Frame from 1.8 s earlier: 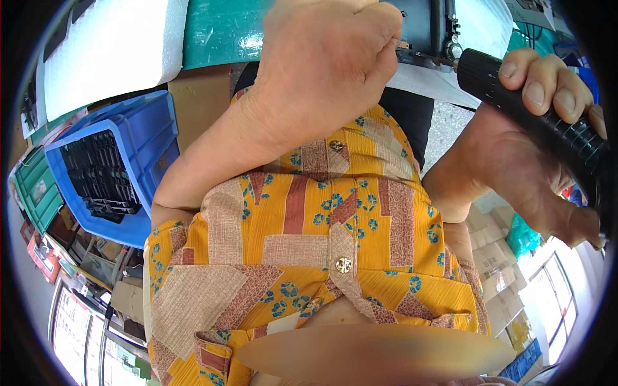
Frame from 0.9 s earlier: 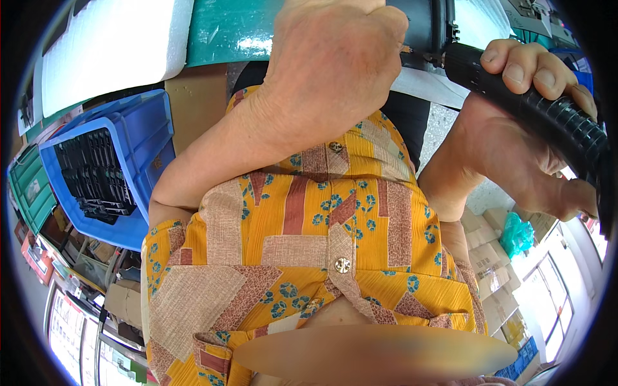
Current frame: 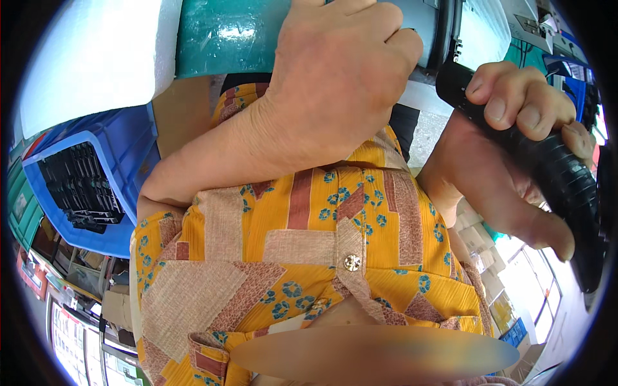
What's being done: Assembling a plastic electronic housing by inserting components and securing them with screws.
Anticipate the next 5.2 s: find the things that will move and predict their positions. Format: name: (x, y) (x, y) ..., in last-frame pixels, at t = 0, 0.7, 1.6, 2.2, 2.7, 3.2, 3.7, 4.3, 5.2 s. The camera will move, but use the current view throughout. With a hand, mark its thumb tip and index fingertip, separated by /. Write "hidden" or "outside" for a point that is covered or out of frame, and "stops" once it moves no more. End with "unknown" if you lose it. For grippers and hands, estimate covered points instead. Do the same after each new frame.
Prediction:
black electric screwdriver: (541, 154) (574, 199) hidden hidden (569, 143) (547, 118) (540, 108) (536, 107) (538, 120)
black plastic housing panel: (415, 24) (411, 15) (405, 32) (403, 27) (404, 22) (419, 30) (423, 31) (430, 31) (433, 27)
left hand: (388, 59)/(389, 58) (401, 54)/(399, 56) (373, 77)/(383, 79) (373, 72)/(381, 75) (380, 55)/(389, 55) (389, 64)/(398, 48) (390, 68)/(404, 43) (391, 69)/(407, 45) (397, 68)/(408, 48)

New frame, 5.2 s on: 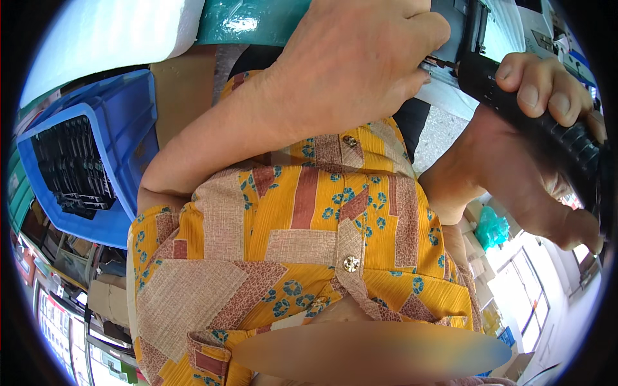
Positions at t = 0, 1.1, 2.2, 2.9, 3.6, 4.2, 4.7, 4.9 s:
black electric screwdriver: (547, 127) (565, 202) (521, 127) (525, 124) (534, 127) (532, 124) (536, 123) (537, 124)
black plastic housing panel: (454, 29) (440, 25) (393, 12) (401, 4) outside outside outside (404, 8)
left hand: (415, 66)/(430, 45) (414, 62)/(431, 33) (365, 56)/(389, 34) (383, 41)/outside (384, 57)/outside outside outside (422, 72)/outside

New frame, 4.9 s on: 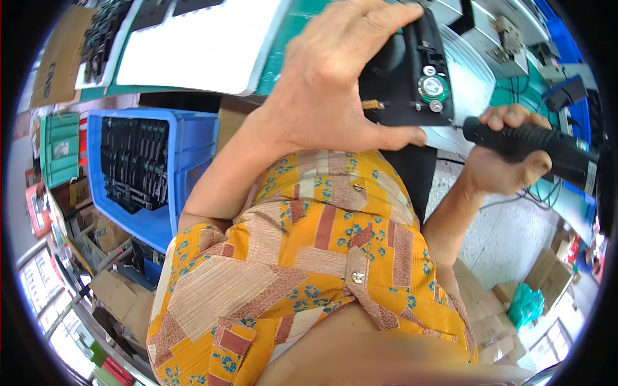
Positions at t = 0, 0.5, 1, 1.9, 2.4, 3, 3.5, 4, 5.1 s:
black electric screwdriver: (531, 147) (538, 150) (551, 155) (556, 144) (547, 142) (530, 126) (512, 113) (535, 124) (539, 119)
black plastic housing panel: (396, 72) (413, 81) (446, 102) (450, 97) (426, 79) (99, 190) (126, 202) (144, 209) (158, 184)
left hand: (419, 118)/(421, 25) (395, 86)/(431, 25) (425, 90)/(473, 42) (447, 98)/(437, 5) (412, 69)/(387, 69) (94, 218)/(95, 212) (93, 245)/(87, 242) (128, 207)/(127, 199) (146, 195)/(144, 199)
right hand: (542, 170)/(534, 111) (545, 176)/(539, 113) (526, 133)/(534, 114) (519, 103)/(531, 94) (550, 142)/(539, 103) (566, 112)/(546, 87) (574, 130)/(553, 91) (562, 120)/(546, 97) (563, 120)/(548, 93)

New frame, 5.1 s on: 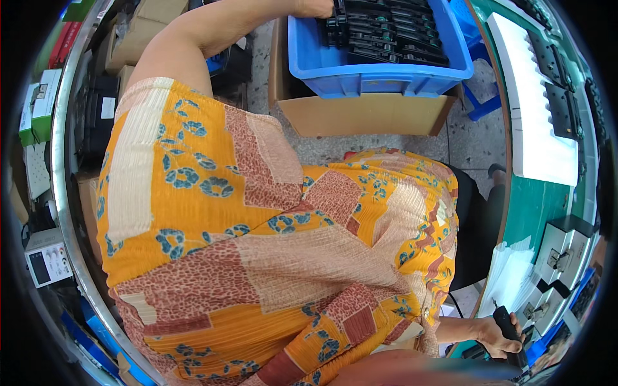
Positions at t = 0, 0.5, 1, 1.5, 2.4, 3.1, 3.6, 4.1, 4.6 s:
black plastic housing panel: (334, 24) (328, 23) (319, 21) (334, 28) (330, 27) (330, 26) (326, 24) (328, 23) (313, 3)
left hand: (318, 11)/(311, 10) (313, 8)/(314, 9) (308, 0)/(303, 3) (337, 8)/(333, 20) (325, 4)/(325, 11) (320, 6)/(316, 7) (316, 6)/(313, 6) outside outside

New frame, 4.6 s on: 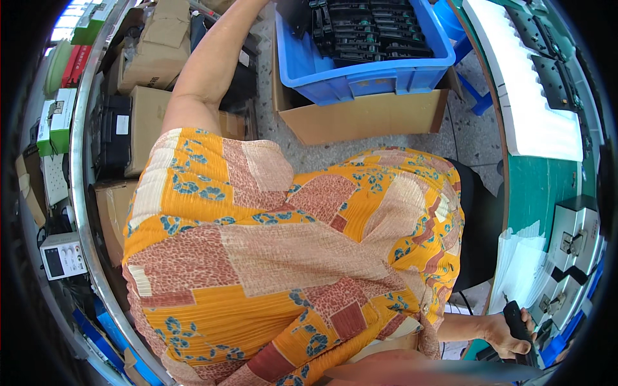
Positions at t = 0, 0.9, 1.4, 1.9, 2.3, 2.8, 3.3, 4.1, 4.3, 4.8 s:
black plastic housing panel: (295, 14) (309, 3) (358, 8) (366, 22) (365, 22) (367, 24) (379, 15) (368, 14) (365, 13) (356, 12)
left hand: outside outside (340, 4)/(340, 7) (355, 33)/(339, 38) outside (368, 7)/(378, 3) outside outside outside outside
right hand: (527, 347)/(534, 329) (529, 345)/(535, 328) (528, 347)/(533, 329) (529, 348)/(534, 330) (529, 348)/(534, 331) (531, 348)/(536, 332) (534, 345)/(537, 333) (534, 343)/(538, 328) (535, 343)/(538, 329) (537, 329)/(536, 328)

